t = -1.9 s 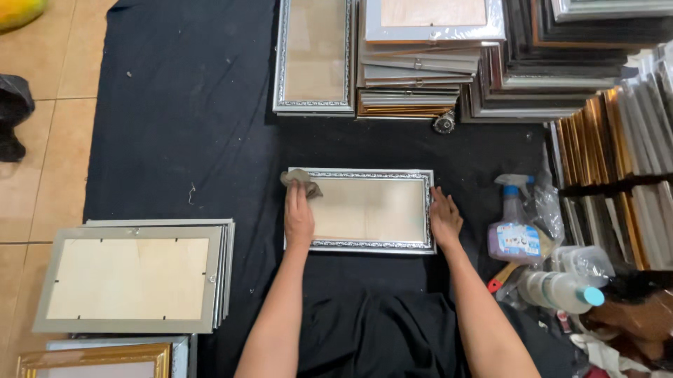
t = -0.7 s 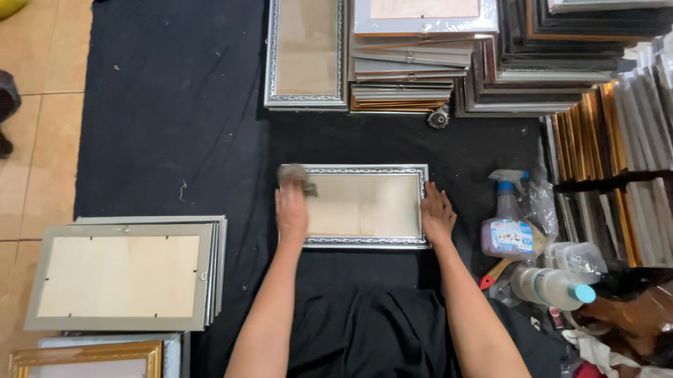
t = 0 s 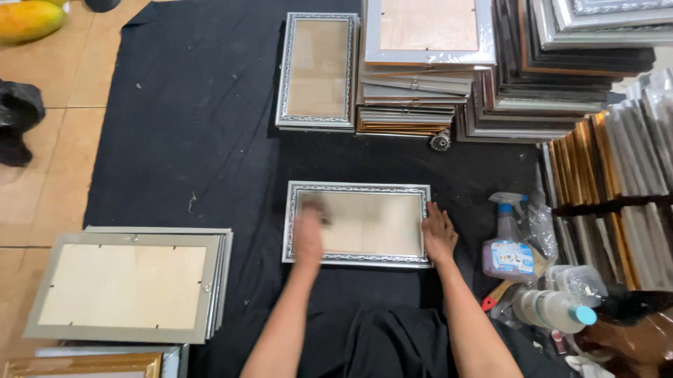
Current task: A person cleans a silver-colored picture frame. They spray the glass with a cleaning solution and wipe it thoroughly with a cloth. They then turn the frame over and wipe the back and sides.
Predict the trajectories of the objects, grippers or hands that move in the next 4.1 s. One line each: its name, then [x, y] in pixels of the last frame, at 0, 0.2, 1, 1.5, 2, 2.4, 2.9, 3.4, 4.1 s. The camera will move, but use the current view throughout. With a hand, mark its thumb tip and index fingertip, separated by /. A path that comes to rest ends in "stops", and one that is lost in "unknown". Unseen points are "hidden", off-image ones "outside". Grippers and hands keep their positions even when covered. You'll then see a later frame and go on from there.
gray-brown cleaning cloth: [312, 210] [319, 211] [306, 226] [364, 185] [383, 236] [347, 209] [325, 214] [315, 216] [315, 216]
left hand: [320, 222]/[322, 210] [322, 226]/[325, 215] [306, 242]/[309, 224] [363, 192]/[364, 183] [380, 247]/[392, 238] [356, 219]/[358, 207] [331, 225]/[334, 213] [291, 203]/[285, 201] [292, 218]/[284, 217]
right hand: [426, 217]/[428, 201] [425, 217]/[428, 201] [433, 214]/[428, 199] [427, 214]/[429, 200] [430, 215]/[429, 200] [426, 216]/[428, 201] [424, 217]/[426, 202] [373, 228]/[386, 210] [415, 222]/[425, 209]

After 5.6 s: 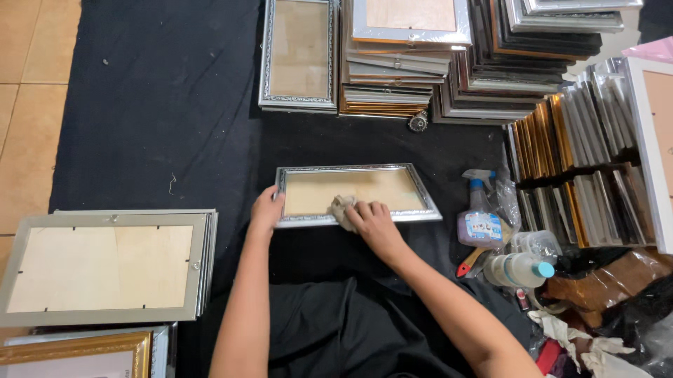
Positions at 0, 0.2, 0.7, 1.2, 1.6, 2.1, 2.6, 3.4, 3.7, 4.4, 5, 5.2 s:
gray-brown cleaning cloth: [345, 211] [349, 183] [351, 172] [278, 173] [364, 173] [394, 172] [379, 176] [320, 163] [300, 188] [419, 181] [415, 187] [387, 203]
left hand: [281, 192]/[277, 186] [277, 169]/[284, 177] [269, 171]/[269, 172] [263, 167]/[270, 164] [268, 167]/[271, 167] [267, 168]/[266, 171] [277, 161]/[275, 162] [257, 163]/[277, 158] [244, 164]/[285, 148] [275, 157]/[283, 159] [282, 159]/[282, 160] [284, 159]/[281, 159]
right hand: [358, 219]/[347, 209] [367, 194]/[355, 183] [361, 185]/[356, 163] [285, 171]/[271, 155] [365, 170]/[364, 158] [396, 172]/[390, 159] [360, 185]/[372, 172] [305, 182]/[311, 167] [291, 212]/[284, 197] [407, 179]/[424, 167] [397, 190]/[405, 178] [367, 213]/[375, 200]

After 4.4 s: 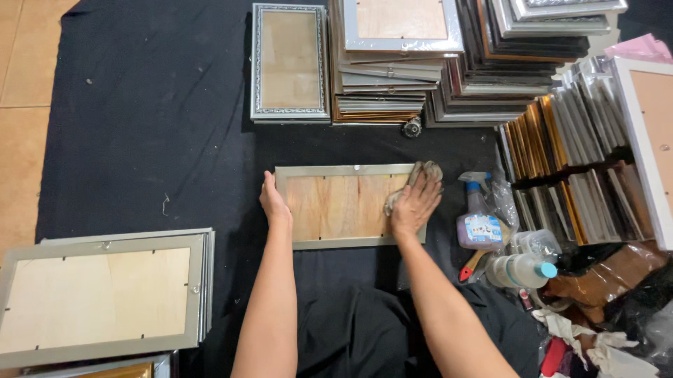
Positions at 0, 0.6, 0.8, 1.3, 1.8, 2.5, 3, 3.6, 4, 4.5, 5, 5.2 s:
gray-brown cleaning cloth: [414, 185] [411, 191] [384, 208] [304, 214] [406, 213] [286, 234] [297, 196] [310, 237] [289, 216] [295, 239] [364, 219] [317, 209]
left hand: [269, 169]/[278, 170] [277, 171]/[276, 171] [279, 170]/[275, 170] [284, 209]/[278, 193] [278, 220]/[280, 206] [327, 237]/[320, 216] [311, 195]/[304, 177] [338, 223]/[337, 211] [298, 210]/[285, 192] [313, 229]/[311, 213] [397, 213]/[387, 190] [334, 197]/[320, 190]
right hand: [403, 184]/[420, 172] [394, 195]/[402, 184] [365, 221]/[373, 207] [292, 236]/[291, 218] [385, 214]/[396, 202] [392, 212]/[393, 199] [408, 214]/[421, 200] stops

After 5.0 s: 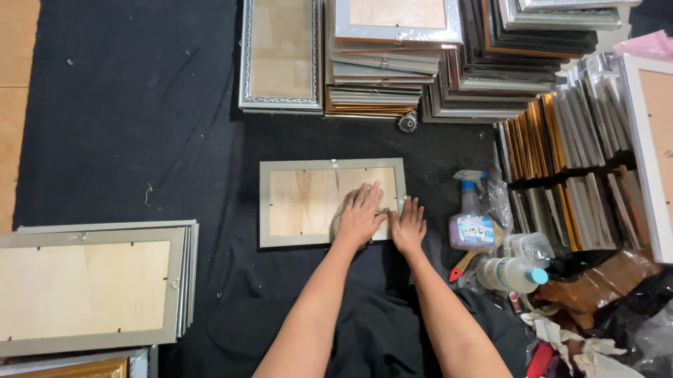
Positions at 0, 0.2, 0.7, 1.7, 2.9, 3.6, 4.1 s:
gray-brown cleaning cloth: [350, 215] [301, 204] [368, 212] [344, 215] [333, 179] [357, 183] [289, 224]
left hand: [384, 210]/[375, 186] [319, 192]/[304, 184] [393, 201]/[370, 182] [315, 227]/[301, 201] [293, 218]/[283, 198] [262, 206]/[253, 199] [243, 213]/[238, 202]
right hand: [394, 211]/[409, 196] [393, 211]/[408, 196] [397, 209]/[409, 195] [338, 224]/[337, 210] [309, 183]/[317, 166] [337, 183]/[346, 165] [272, 240]/[264, 219]

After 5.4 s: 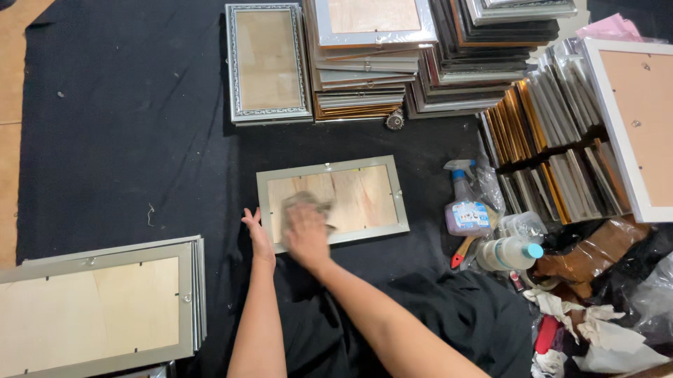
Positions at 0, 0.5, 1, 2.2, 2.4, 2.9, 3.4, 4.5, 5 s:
gray-brown cleaning cloth: [306, 215] [386, 217] [340, 177] [358, 204] [392, 204] [354, 199] [391, 171] [402, 213] [314, 234]
left hand: [241, 216]/[246, 206] [290, 214]/[256, 207] [264, 208]/[256, 203] [262, 203]/[252, 202] [273, 199]/[263, 200] [262, 197]/[262, 201] [259, 197]/[263, 202] [268, 206]/[267, 203] [274, 208]/[265, 195]
right hand: [288, 230]/[290, 209] [367, 217]/[384, 202] [317, 184]/[329, 161] [339, 214]/[343, 197] [388, 197]/[396, 182] [330, 209]/[341, 191] [379, 165]/[395, 152] [392, 206]/[405, 189] [298, 260]/[293, 242]

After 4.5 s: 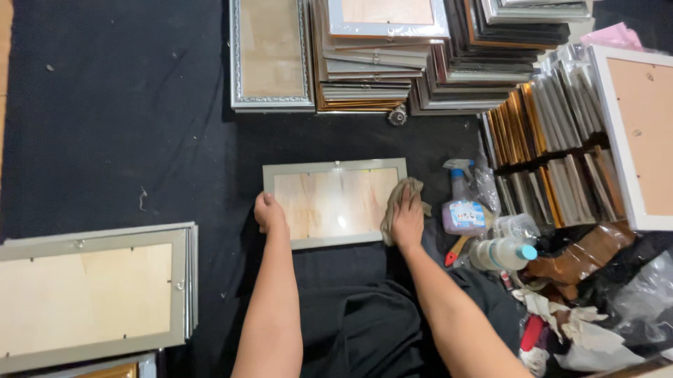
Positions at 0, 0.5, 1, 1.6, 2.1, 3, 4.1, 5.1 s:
gray-brown cleaning cloth: [403, 206] [314, 223] [311, 223] [328, 221] [385, 215] [279, 209] [387, 187] [294, 207]
left hand: [267, 193]/[266, 190] [275, 195]/[266, 181] [278, 195]/[277, 193] [277, 193]/[270, 191] [279, 192]/[271, 191] [225, 203]/[263, 191] [271, 204]/[265, 202] [250, 202]/[260, 206]
right hand: [393, 199]/[408, 182] [297, 249]/[292, 231] [311, 244]/[298, 235] [314, 233]/[301, 219] [374, 228]/[368, 211] [272, 229]/[255, 207] [365, 185]/[378, 171] [275, 228]/[268, 204]

